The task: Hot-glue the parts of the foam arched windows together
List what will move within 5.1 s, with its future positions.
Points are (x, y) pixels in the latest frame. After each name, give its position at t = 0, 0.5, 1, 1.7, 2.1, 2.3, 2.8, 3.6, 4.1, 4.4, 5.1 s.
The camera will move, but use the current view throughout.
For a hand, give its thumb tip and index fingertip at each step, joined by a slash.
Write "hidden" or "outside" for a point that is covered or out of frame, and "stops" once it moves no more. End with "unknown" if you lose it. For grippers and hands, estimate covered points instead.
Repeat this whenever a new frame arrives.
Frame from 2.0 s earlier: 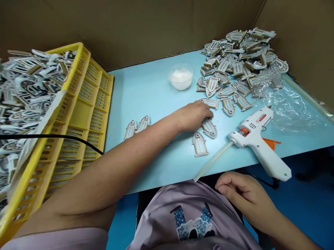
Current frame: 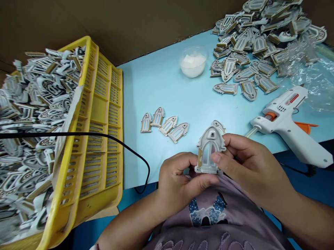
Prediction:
white and gold foam arched window: (210, 151) (209, 149) (201, 142) (204, 142) (202, 141) (203, 141) (207, 145) (243, 79) stops
white and gold foam arched window: (219, 128) (219, 128) (219, 128) (219, 128) (219, 128) (219, 128) (219, 128) (219, 128) (220, 134) (230, 147) (224, 157)
left hand: (222, 180)/(206, 173) (215, 177)/(212, 171) (199, 157)/(200, 158) (201, 154)/(201, 155) (202, 151)/(200, 152) (208, 158)/(202, 161) (214, 165)/(203, 166) (242, 88)/(235, 84) (210, 135)/(219, 125) (211, 146)/(228, 130) (206, 152)/(226, 137)
right hand: (210, 155)/(212, 159) (212, 156)/(214, 160) (208, 156)/(204, 153) (208, 157)/(207, 164) (234, 149)/(236, 158) unknown

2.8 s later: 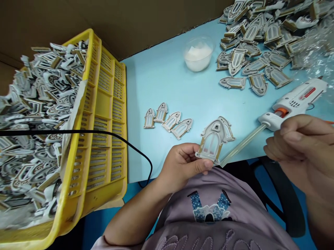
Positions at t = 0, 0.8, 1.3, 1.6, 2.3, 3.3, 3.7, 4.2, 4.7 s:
white and gold foam arched window: (212, 142) (252, 72) stops
white and gold foam arched window: (226, 128) (226, 128) (225, 131) (235, 145) (230, 155) (218, 159) (211, 159) (206, 159) (204, 159)
left hand: (218, 163)/(207, 163) (250, 82)/(242, 78) (214, 132)/(224, 122) (215, 143)/(234, 127) (211, 149)/(232, 133) (227, 184)/(217, 135) (221, 185)/(210, 142) (214, 175)/(208, 145) (212, 170)/(213, 145)
right hand: (278, 132)/(281, 140) (273, 155)/(272, 163) (268, 156)/(268, 162) (261, 152)/(250, 142) (253, 162)/(244, 163) (239, 162)/(226, 170) (259, 156)/(255, 167) (258, 148)/(253, 162) (228, 153)/(222, 151)

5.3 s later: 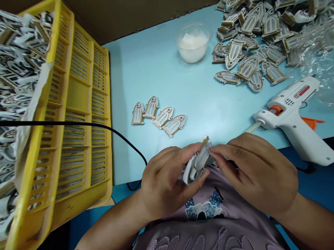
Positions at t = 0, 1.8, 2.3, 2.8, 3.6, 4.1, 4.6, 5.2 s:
white and gold foam arched window: (198, 162) (203, 162) (218, 175) (225, 204) (213, 191) (214, 183) (214, 184) (213, 179)
left hand: (206, 170)/(207, 147) (211, 189)/(204, 148) (226, 208)/(227, 159) outside/(231, 208) (204, 230)/(221, 191) (213, 213)/(214, 188) (211, 221)/(221, 187) (211, 205)/(220, 183)

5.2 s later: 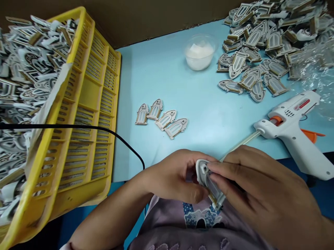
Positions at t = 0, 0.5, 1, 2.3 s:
white and gold foam arched window: (210, 183) (226, 179) (243, 191) (236, 183)
left hand: (206, 207)/(216, 187) (226, 197)/(245, 175) (235, 216)/(263, 188) (231, 193)/(249, 172)
right hand: (221, 172)/(211, 173) (263, 157)/(265, 173) (275, 181)/(278, 188) (269, 159)/(272, 166)

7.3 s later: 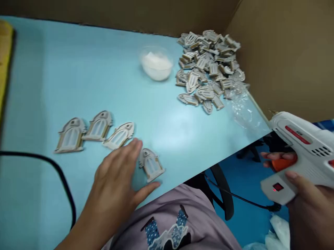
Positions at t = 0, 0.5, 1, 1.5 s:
white and orange hot glue gun: (309, 151) (263, 152) (272, 147) (292, 147)
left hand: (153, 175)/(141, 142) (231, 142)/(236, 131) (228, 133)/(232, 126) (226, 133)/(231, 125)
right hand: (281, 171)/(282, 160) (250, 162)/(248, 153) (265, 163)/(262, 159) (286, 164)/(284, 155)

